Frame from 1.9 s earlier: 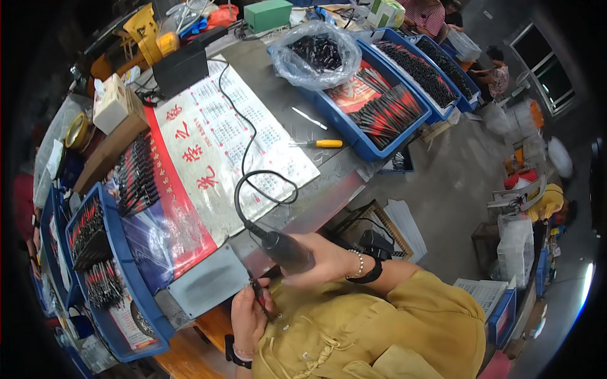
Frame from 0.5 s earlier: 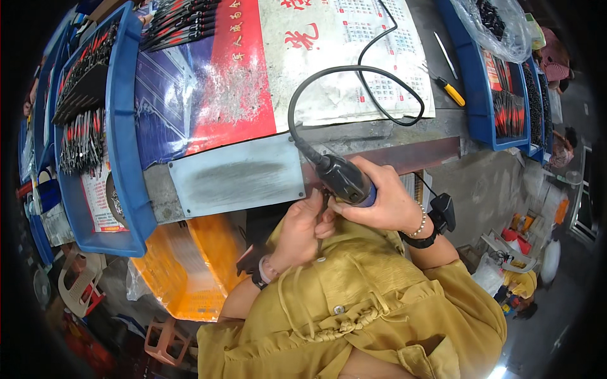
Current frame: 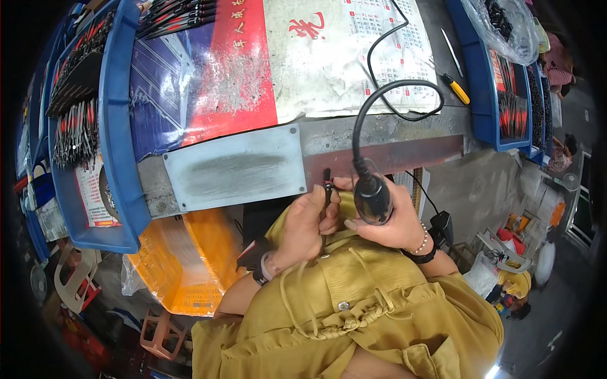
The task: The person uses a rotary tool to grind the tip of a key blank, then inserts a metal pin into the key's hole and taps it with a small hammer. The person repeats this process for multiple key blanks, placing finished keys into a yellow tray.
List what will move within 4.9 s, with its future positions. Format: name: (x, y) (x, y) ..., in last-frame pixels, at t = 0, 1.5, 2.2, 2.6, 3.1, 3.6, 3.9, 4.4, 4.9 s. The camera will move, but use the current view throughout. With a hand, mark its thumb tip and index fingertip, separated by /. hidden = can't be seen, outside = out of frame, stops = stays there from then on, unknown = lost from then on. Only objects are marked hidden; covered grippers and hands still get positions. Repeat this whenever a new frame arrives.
blue and black corded rotary tool: (373, 200) (414, 175) (366, 157) (366, 163) (443, 187) (406, 277) (395, 272) (394, 273) (387, 261)
gray and red drafting compass: (326, 201) (331, 192) (328, 198) (334, 196) (331, 192) (334, 191) (334, 191) (336, 193) (339, 197)
left hand: (315, 184)/(335, 199) (335, 197)/(346, 198) (320, 188)/(342, 203) (325, 186)/(338, 205) (336, 198)/(347, 194) (338, 199)/(350, 196) (339, 199)/(351, 195) (340, 200)/(352, 198) (343, 203)/(350, 202)
right hand: (347, 222)/(350, 187) (363, 199)/(371, 156) (344, 191)/(338, 153) (346, 191)/(344, 161) (391, 204)/(405, 151) (373, 313)/(405, 281) (362, 312)/(390, 277) (358, 305)/(389, 269) (351, 299)/(383, 257)

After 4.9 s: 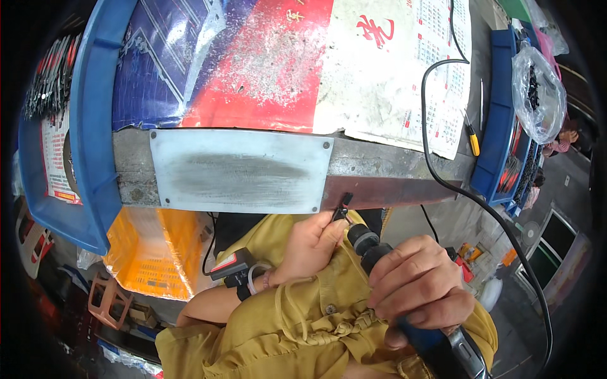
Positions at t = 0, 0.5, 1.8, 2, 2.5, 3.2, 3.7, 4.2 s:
blue and black corded rotary tool: (419, 317) (435, 318) (429, 309) (439, 312) (426, 200) (415, 208) (463, 210) (450, 208)
gray and red drafting compass: (339, 215) (336, 208) (335, 214) (335, 211) (342, 227) (338, 231) (180, 112) (198, 41)
left hand: (343, 222)/(348, 222) (341, 217)/(345, 228) (341, 220)/(349, 226) (340, 218)/(348, 225) (339, 239)/(344, 218) (345, 245)/(342, 226) (180, 90)/(204, 58) (198, 36)/(190, 28)
right hand: (377, 343)/(419, 316) (398, 340)/(435, 310) (392, 337)/(430, 305) (401, 332)/(440, 298) (400, 233)/(384, 182) (404, 237)/(375, 206) (443, 230)/(428, 187) (432, 230)/(419, 186)

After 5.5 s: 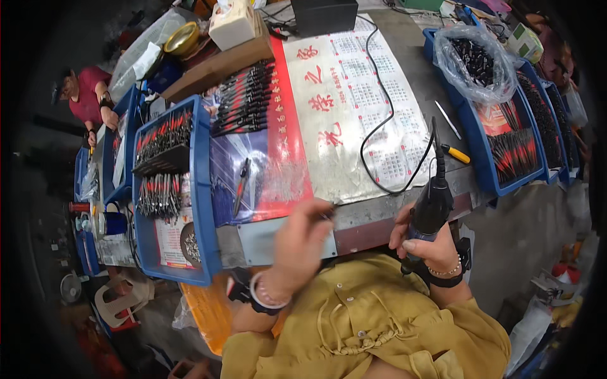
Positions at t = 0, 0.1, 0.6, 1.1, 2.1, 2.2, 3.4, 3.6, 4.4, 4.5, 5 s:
blue and black corded rotary tool: (428, 218) (420, 225) (397, 237) (377, 230) (374, 290) (373, 290) (364, 285) (370, 286) (378, 284) (376, 286) (376, 281)
gray and red drafting compass: (322, 216) (347, 250) (355, 266) (356, 259) (360, 255) stops
left hand: (319, 221)/(316, 200) (353, 255)/(354, 236) (353, 254)/(366, 269) (348, 252)/(362, 263) (364, 259)/(367, 269) (364, 259)/(367, 270) (368, 264)/(374, 265) stops
right hand: (402, 247)/(399, 217) (396, 251)/(394, 224) (375, 260)/(375, 233) (365, 255)/(365, 229) (356, 314)/(369, 290) (355, 314)/(368, 289) (343, 310)/(360, 281) (353, 309)/(365, 279) (361, 308)/(375, 283) (358, 312)/(372, 286) (361, 306)/(373, 274)

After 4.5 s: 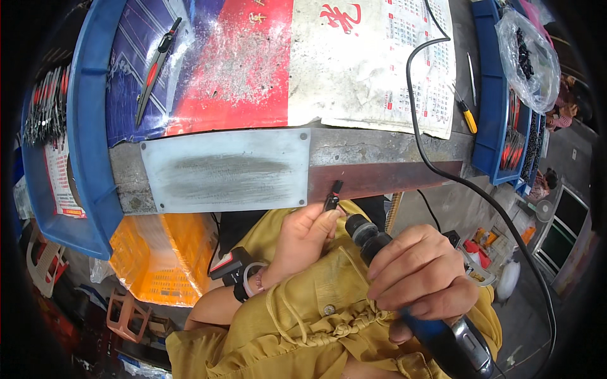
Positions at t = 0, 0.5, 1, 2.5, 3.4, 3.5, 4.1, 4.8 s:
blue and black corded rotary tool: (419, 305) (422, 300) (469, 201) (431, 177) (432, 182) (436, 186) (405, 199) (394, 191)
gray and red drafting compass: (330, 204) (331, 205) (317, 227) (180, 50) (170, 67) stops
gray and red drafting compass: hidden hidden hidden outside outside hidden (321, 215) (325, 213)
left hand: (335, 213)/(344, 217) (335, 214)/(345, 218) (310, 203)/(338, 222) (178, 50)/(171, 37) outside unknown
right hand: (387, 339)/(416, 306) (389, 329)/(425, 292) (411, 222)/(421, 158) (402, 203)/(394, 164) (402, 212)/(392, 173) (404, 217)/(398, 176) (367, 225)/(373, 190) (357, 214)/(366, 182)

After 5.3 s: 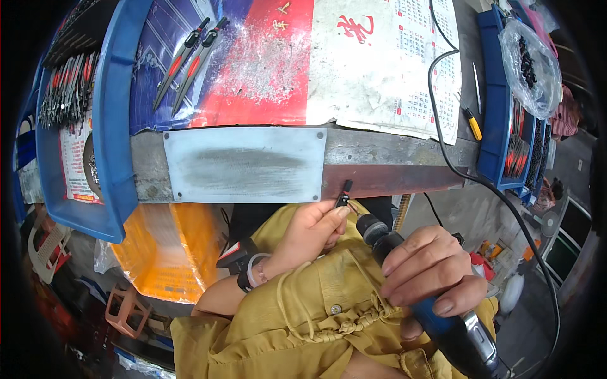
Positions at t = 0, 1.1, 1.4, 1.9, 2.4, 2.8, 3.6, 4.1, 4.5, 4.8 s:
blue and black corded rotary tool: (432, 303) (382, 173) (383, 170) (439, 300) (415, 297) (414, 298) (406, 290) (422, 298) (422, 293) (424, 287)
left hand: (343, 210)/(355, 211) (327, 196)/(345, 215) (341, 210)/(351, 210) (343, 209)/(353, 211) (342, 209)/(350, 219) (343, 209)/(351, 219) (345, 215)/(351, 217) (345, 210)/(346, 225) (344, 210)/(352, 214) (344, 212)/(352, 217)
right hand: (397, 333)/(436, 305) (355, 202)/(356, 165) (357, 201)/(358, 176) (407, 331)/(442, 300) (385, 327)/(417, 300) (384, 333)/(419, 305) (364, 325)/(407, 291) (389, 326)/(429, 289) (390, 328)/(432, 294) (394, 326)/(438, 290)

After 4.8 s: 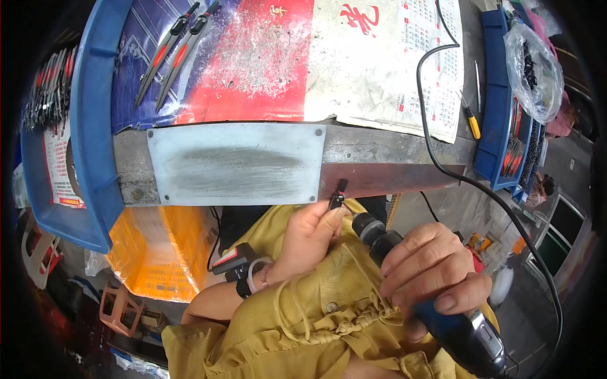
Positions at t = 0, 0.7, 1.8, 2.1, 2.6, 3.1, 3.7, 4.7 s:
blue and black corded rotary tool: (433, 301) (429, 297) (423, 302) (432, 295) (406, 87) (394, 71) (398, 76) (398, 76)
gray and red drafting compass: (335, 202) (335, 204) (336, 205) (336, 204) (336, 215) (321, 198) (324, 191) (330, 237)
yellow-handled screwdriver: (471, 121) (471, 121) (471, 121) (471, 121) (471, 121) (471, 121) (466, 157) (389, 169)
left hand: (341, 211)/(349, 216) (341, 212)/(349, 216) (340, 212)/(349, 218) (342, 212)/(349, 216) (345, 223)/(344, 202) (318, 207)/(321, 188) (328, 205)/(334, 191) (327, 212)/(341, 235)
right hand: (399, 335)/(446, 302) (401, 334)/(431, 305) (390, 332)/(424, 299) (397, 325)/(435, 284) (381, 133)/(419, 90) (434, 102)/(453, 82) (467, 158)/(469, 139) (383, 192)/(367, 174)

